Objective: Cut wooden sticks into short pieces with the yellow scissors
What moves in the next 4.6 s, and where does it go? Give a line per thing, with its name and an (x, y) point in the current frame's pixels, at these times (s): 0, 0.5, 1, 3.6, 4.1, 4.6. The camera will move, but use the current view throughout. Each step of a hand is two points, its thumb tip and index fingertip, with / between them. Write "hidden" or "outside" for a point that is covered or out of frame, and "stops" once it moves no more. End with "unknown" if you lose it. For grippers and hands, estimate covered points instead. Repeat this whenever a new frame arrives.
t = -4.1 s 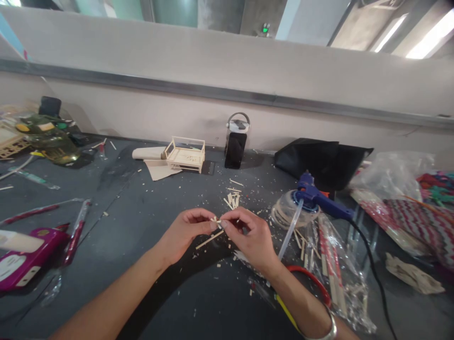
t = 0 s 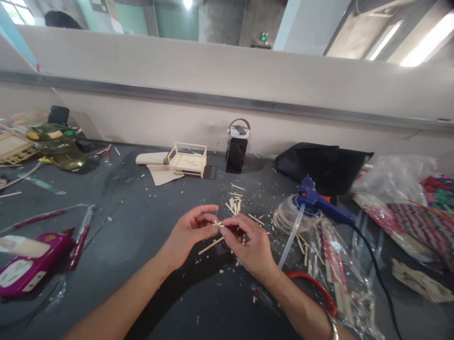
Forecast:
small wooden stick star: (218, 225) (211, 225) (238, 246) hidden hidden (250, 243)
left hand: (219, 227)/(218, 210) (212, 228)/(215, 202) (242, 249)/(250, 217) (188, 152)/(186, 150) (193, 150)/(191, 151) (246, 244)/(243, 242)
right hand: (224, 229)/(221, 228) (235, 218)/(230, 212) (256, 216)/(242, 219) unknown

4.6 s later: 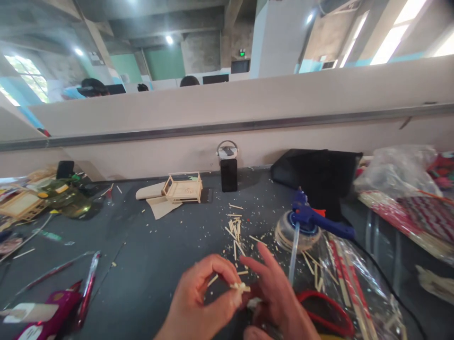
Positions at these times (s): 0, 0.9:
small wooden stick star: (240, 288) (200, 264)
left hand: (237, 289)/(233, 288) (200, 266)/(199, 262)

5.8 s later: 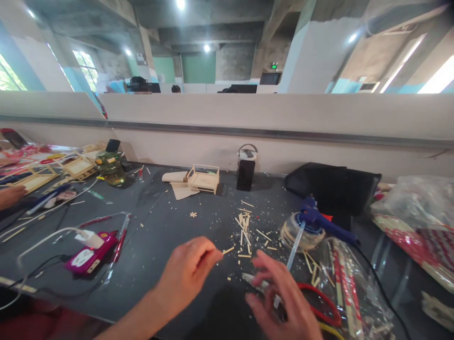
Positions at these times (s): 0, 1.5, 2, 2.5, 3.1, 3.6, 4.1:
small wooden stick star: (193, 214) (193, 214) (196, 217) (205, 220) (241, 245) (194, 220) (170, 219)
left hand: (217, 252)/(213, 265) (194, 239)/(198, 230) (195, 220)/(194, 219) (204, 225)/(202, 222) (234, 250)/(230, 241) (189, 223)/(186, 217) (166, 223)/(163, 218)

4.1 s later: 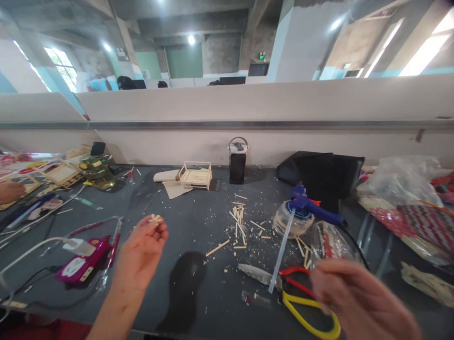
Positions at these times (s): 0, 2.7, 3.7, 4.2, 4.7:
small wooden stick star: (155, 219) (222, 182) (220, 184) (219, 185) (220, 188)
scissors with yellow and red handles: (282, 285) (266, 230) (238, 203) stops
left hand: (156, 224)/(152, 219) (222, 182)/(220, 181) (226, 191)/(224, 191) (225, 194)/(223, 193) (226, 196)/(222, 196)

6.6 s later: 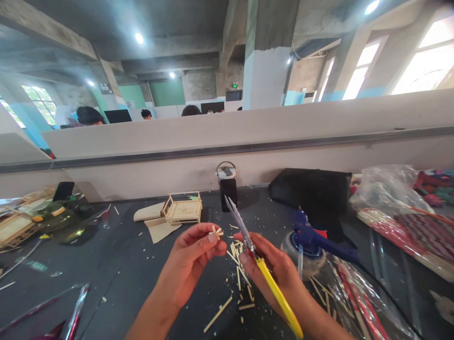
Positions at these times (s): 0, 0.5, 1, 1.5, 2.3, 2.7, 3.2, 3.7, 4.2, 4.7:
small wooden stick star: (217, 232) (213, 237) (209, 234) (212, 238) (216, 243) (217, 242) (218, 242) (219, 242) (215, 240) (212, 239)
scissors with yellow and red handles: (255, 255) (244, 263) (242, 262) (243, 263) (242, 267) (242, 267) (242, 266) (241, 265) (243, 266) (244, 261)
left hand: (219, 236)/(218, 230) (214, 237)/(215, 233) (212, 237)/(213, 230) (218, 246)/(217, 241) (222, 248)/(219, 246) (221, 248)/(220, 246) (222, 247)/(219, 245) (223, 246)/(218, 244) (225, 251)/(220, 248) (220, 239)/(218, 239)
right hand: (243, 253)/(235, 239) (239, 263)/(228, 246) (242, 261)/(229, 235) (246, 265)/(228, 235) (241, 268)/(225, 241) (243, 275)/(226, 244) (245, 273)/(228, 240) (247, 274)/(226, 242) (248, 274)/(227, 241) (246, 262)/(231, 240)

